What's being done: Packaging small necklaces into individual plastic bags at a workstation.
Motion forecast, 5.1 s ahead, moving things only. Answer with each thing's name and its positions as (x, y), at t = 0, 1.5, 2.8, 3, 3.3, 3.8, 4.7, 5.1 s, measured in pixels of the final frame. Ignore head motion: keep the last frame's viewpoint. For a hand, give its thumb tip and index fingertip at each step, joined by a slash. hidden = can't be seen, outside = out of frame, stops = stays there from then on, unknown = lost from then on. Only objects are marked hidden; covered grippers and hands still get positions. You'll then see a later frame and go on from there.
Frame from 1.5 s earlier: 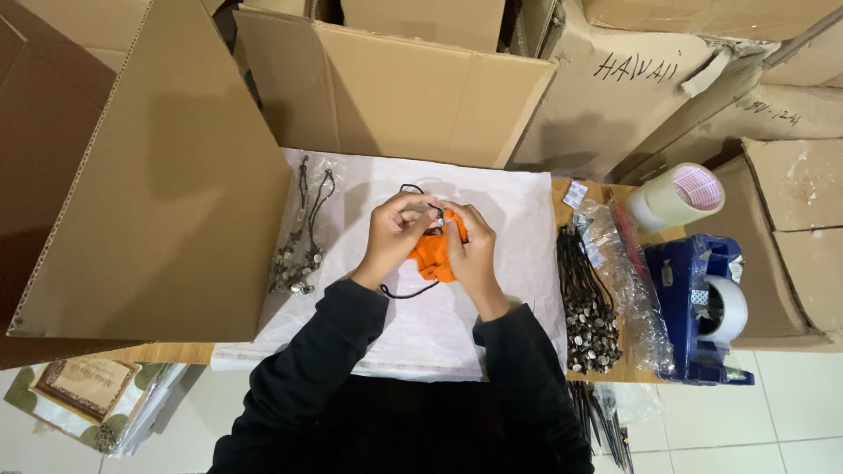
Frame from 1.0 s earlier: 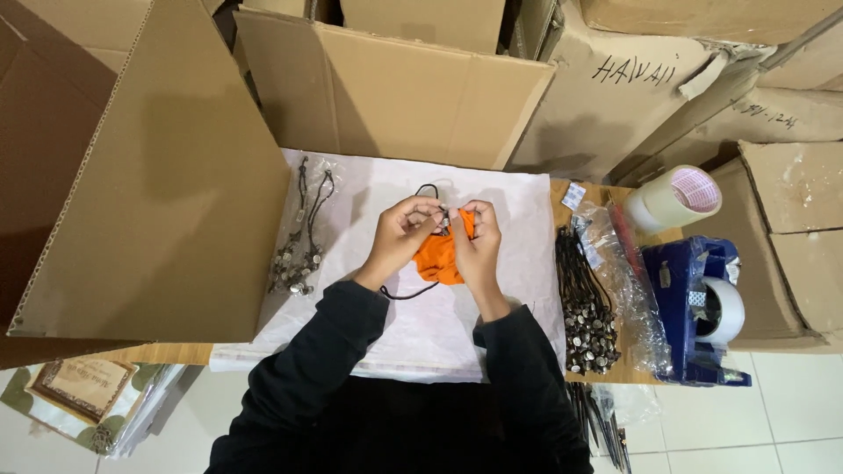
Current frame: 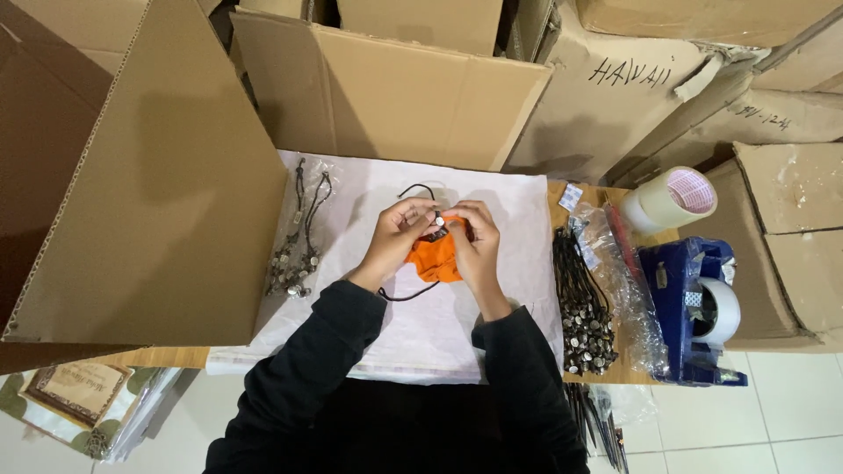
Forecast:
right hand: (451, 219)/(443, 215) (441, 217)/(447, 207) (443, 221)/(438, 211) (433, 220)/(436, 210) (436, 219)/(431, 217) (446, 211)/(451, 207) (430, 220)/(425, 222) (429, 217)/(424, 227)

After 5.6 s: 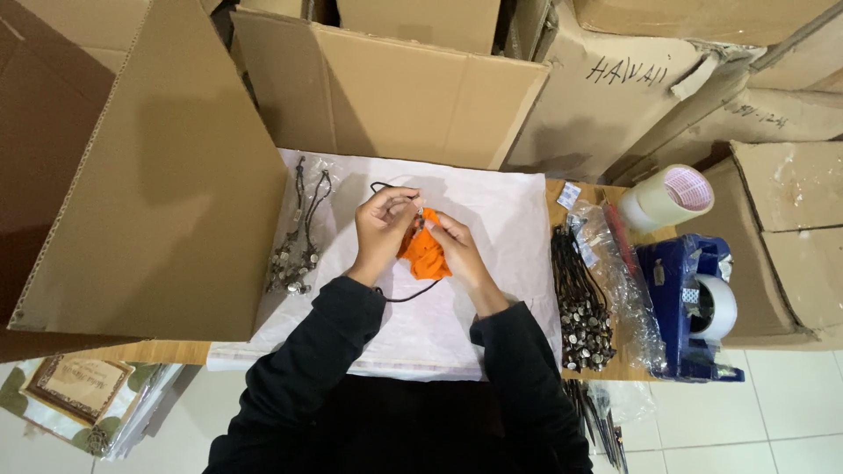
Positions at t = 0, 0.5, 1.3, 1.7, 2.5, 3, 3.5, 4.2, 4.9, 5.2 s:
orange cloth: (425, 250) (421, 251) (426, 251) (436, 240) (443, 236) (428, 244) (424, 252) (427, 242) (424, 252) (437, 243)
right hand: (428, 222)/(416, 215) (427, 216)/(421, 236) (433, 216)/(423, 219) (455, 207)/(446, 203) (477, 201)/(467, 203) (438, 216)/(428, 207) (434, 215)/(425, 216) (425, 216)/(424, 209) (438, 215)/(438, 214) (472, 205)/(466, 210)

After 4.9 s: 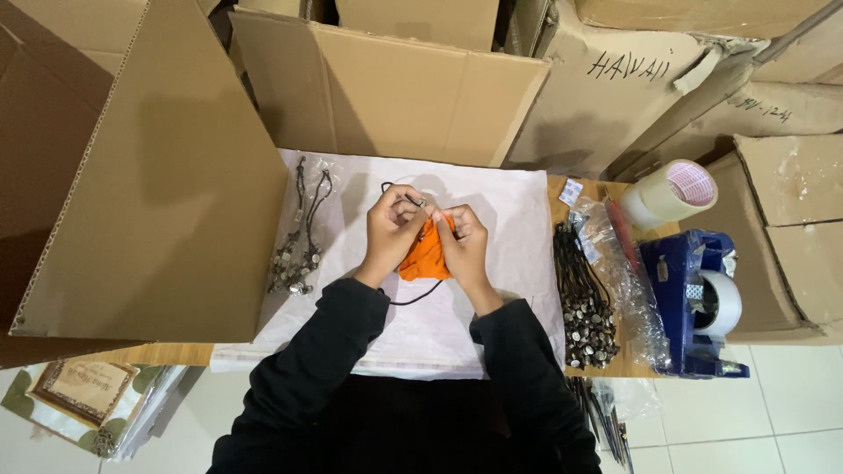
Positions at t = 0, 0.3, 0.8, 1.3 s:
right hand: (438, 214)/(438, 214) (472, 204)/(466, 209) (462, 204)/(459, 213) (438, 214)/(437, 210)

